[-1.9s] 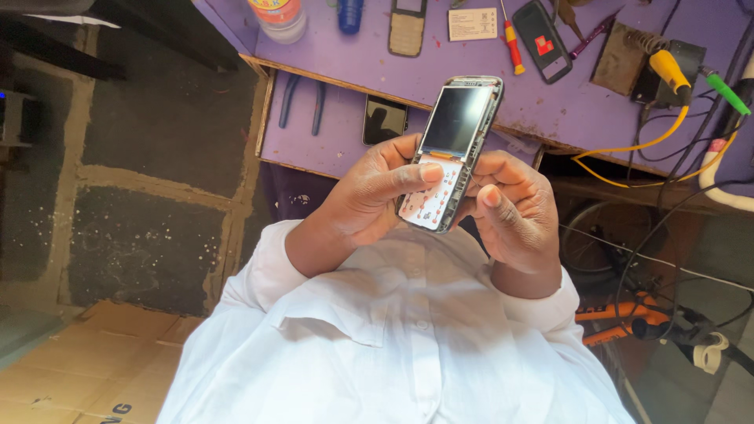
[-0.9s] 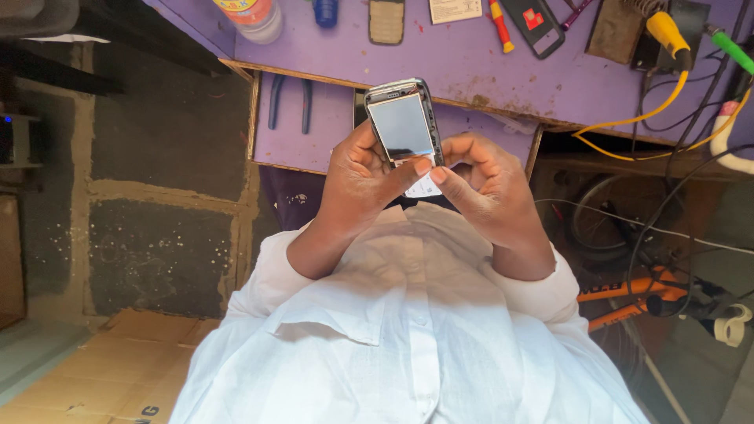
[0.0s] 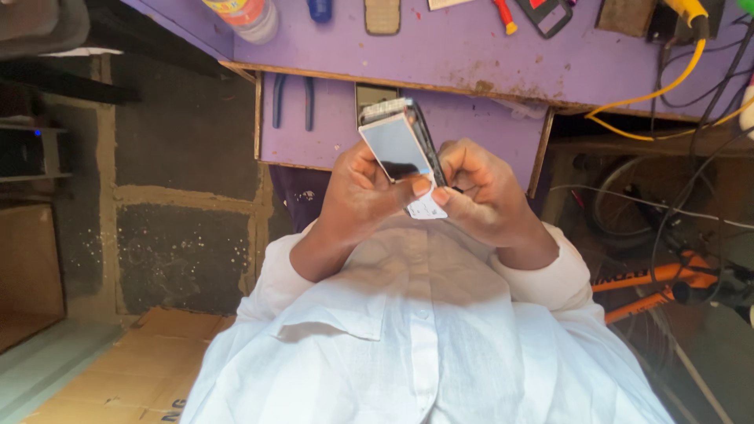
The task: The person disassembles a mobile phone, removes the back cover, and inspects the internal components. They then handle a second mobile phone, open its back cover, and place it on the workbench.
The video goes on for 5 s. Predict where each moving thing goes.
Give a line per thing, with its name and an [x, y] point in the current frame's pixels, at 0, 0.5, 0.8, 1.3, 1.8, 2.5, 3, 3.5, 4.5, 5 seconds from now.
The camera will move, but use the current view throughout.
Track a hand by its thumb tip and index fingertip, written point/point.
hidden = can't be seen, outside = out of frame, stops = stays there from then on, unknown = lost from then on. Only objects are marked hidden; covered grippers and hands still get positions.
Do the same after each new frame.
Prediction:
phone body with exposed screen and white keypad board: [405, 157] [396, 139] [409, 144] [410, 144] [410, 143] [414, 145] [408, 140] [409, 138] [414, 125] [423, 115]
left hand: [421, 186]/[418, 156] [412, 164]/[402, 129] [418, 169]/[417, 126] [422, 171]/[415, 138] [426, 166]/[408, 151] [424, 170]/[412, 149] [422, 164]/[409, 143] [422, 161]/[412, 135] [417, 161]/[410, 120] [415, 168]/[415, 150]
right hand: [438, 195]/[441, 184] [443, 180]/[427, 161] [464, 164]/[441, 164] [446, 164]/[439, 163] [437, 162]/[438, 155] [440, 164]/[441, 156] [434, 172]/[437, 154] [440, 173]/[439, 155] [441, 171]/[434, 146] [438, 165]/[436, 151]

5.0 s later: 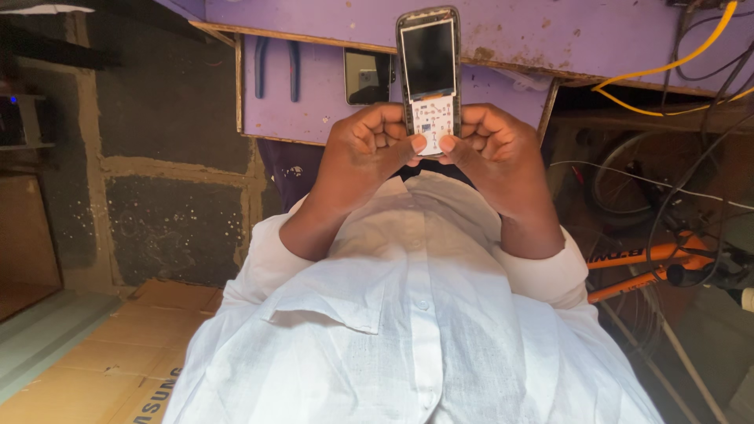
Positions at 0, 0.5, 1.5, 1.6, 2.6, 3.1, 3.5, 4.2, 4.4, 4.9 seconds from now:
phone body with exposed screen and white keypad board: [430, 82] [448, 73] [458, 83] [461, 86] [503, 131] [495, 130] [483, 143] [406, 158] [388, 160] [346, 152]
left hand: [420, 142]/[420, 122] [432, 155]/[433, 110] [430, 138]/[440, 118] [430, 138]/[441, 118] [455, 165]/[465, 151] [451, 162]/[466, 146] [446, 174]/[460, 160] [367, 132]/[423, 134] [345, 121]/[404, 106] [294, 123]/[354, 101]
right hand: [445, 139]/[443, 123] [455, 127]/[446, 116] [457, 145]/[456, 130] [460, 147]/[460, 129] [474, 140]/[557, 54] [504, 145]/[606, 45] [583, 79]/[586, 45] [438, 124]/[417, 125] [419, 104]/[408, 95] [350, 17]/outside

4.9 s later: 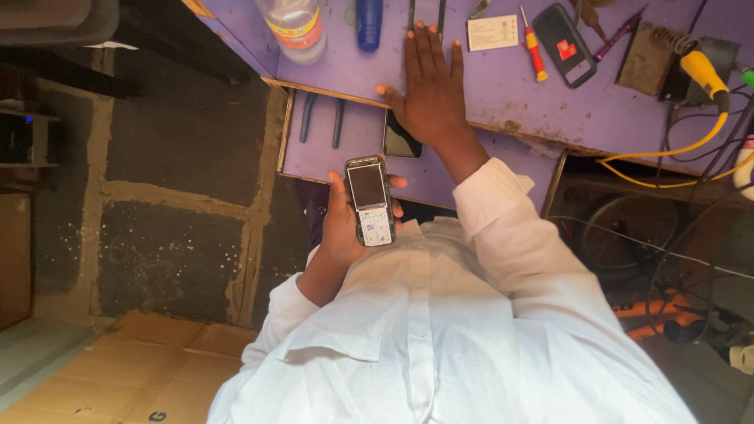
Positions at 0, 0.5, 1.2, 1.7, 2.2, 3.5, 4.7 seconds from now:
phone body with exposed screen and white keypad board: [370, 201] [371, 194] [374, 201] [387, 197] [398, 169] [428, 138] [437, 158]
black phone front cover with keypad: [426, 16] [425, 64] [461, 132] [459, 144] [466, 159] [477, 151] [445, 160]
left hand: [327, 173]/[380, 158] [330, 162]/[385, 151] [332, 165]/[386, 155] [358, 161]/[399, 158] [353, 142]/[404, 133] [379, 106]/[445, 107] [414, 127]/[447, 115]
right hand: [380, 88]/[414, 35] [420, 115]/[425, 82] [481, 154]/[473, 136] [466, 177]/[471, 149] [481, 182]/[474, 166] [488, 200]/[494, 181] [463, 198]/[461, 185]

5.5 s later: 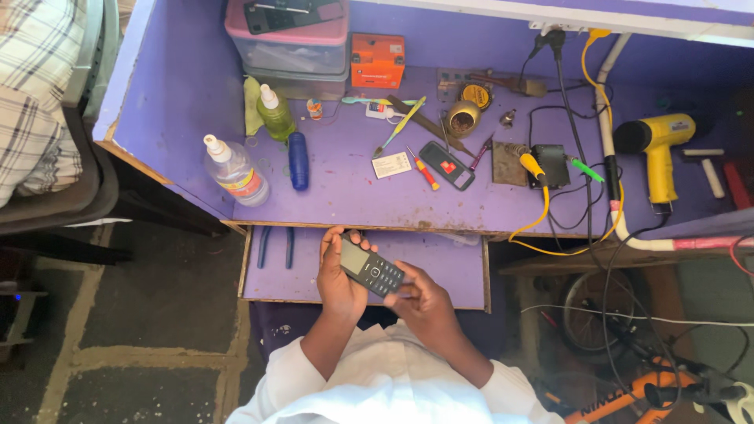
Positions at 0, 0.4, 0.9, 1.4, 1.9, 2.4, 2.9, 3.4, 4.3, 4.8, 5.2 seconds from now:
phone body with exposed screen and white keypad board: [369, 267] [377, 256] [390, 270] [385, 275] [389, 275] [386, 281] [390, 280] [389, 271] [387, 280] [390, 280] [384, 271]
black phone front cover with keypad: [371, 266] [378, 254] [390, 266] [385, 271] [389, 271] [386, 278] [390, 273] [391, 263] [387, 273] [390, 273] hidden
left hand: [334, 239]/[341, 231] [351, 240]/[352, 238] [379, 273]/[376, 257] [379, 278]/[377, 264] [385, 286]/[386, 263] [386, 291]/[388, 271] [389, 288]/[390, 275] [375, 276]/[375, 261] [374, 279]/[379, 268] [379, 284]/[379, 268] [364, 274]/[373, 266]
right hand: [387, 301]/[394, 264] [415, 269]/[409, 253] [416, 276]/[414, 258] [411, 281]/[408, 260] [416, 279]/[407, 260] [408, 290]/[400, 268] [413, 280]/[408, 265] [411, 285]/[413, 263] [413, 285]/[415, 267] [417, 283]/[420, 264] [405, 287]/[406, 263]

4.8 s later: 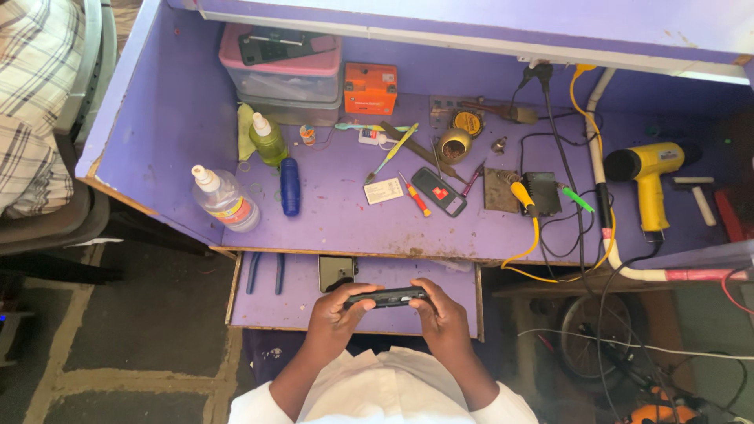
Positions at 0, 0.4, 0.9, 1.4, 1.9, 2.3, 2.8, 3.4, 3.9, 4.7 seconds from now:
phone body with exposed screen and white keypad board: [385, 299] [380, 291] [383, 298] [357, 309] [349, 316] [354, 316] [369, 307] [363, 291] [353, 280] [396, 309]
left hand: [375, 304]/[374, 287] [360, 293]/[369, 285] [367, 297]/[372, 288] [342, 295]/[366, 280] [318, 283]/[339, 288] [327, 277]/[340, 278] [360, 274]/[367, 267] [380, 304]/[386, 286] [353, 277]/[366, 283] [384, 313]/[390, 307]
right hand: [412, 303]/[416, 284] [401, 307]/[402, 283] [392, 316]/[400, 295] [389, 318]/[372, 309] [374, 329]/[378, 296] [607, 336]/[577, 219] [394, 325]/[379, 315] [390, 316]/[380, 304] [422, 303]/[419, 300] [402, 300]/[403, 288]

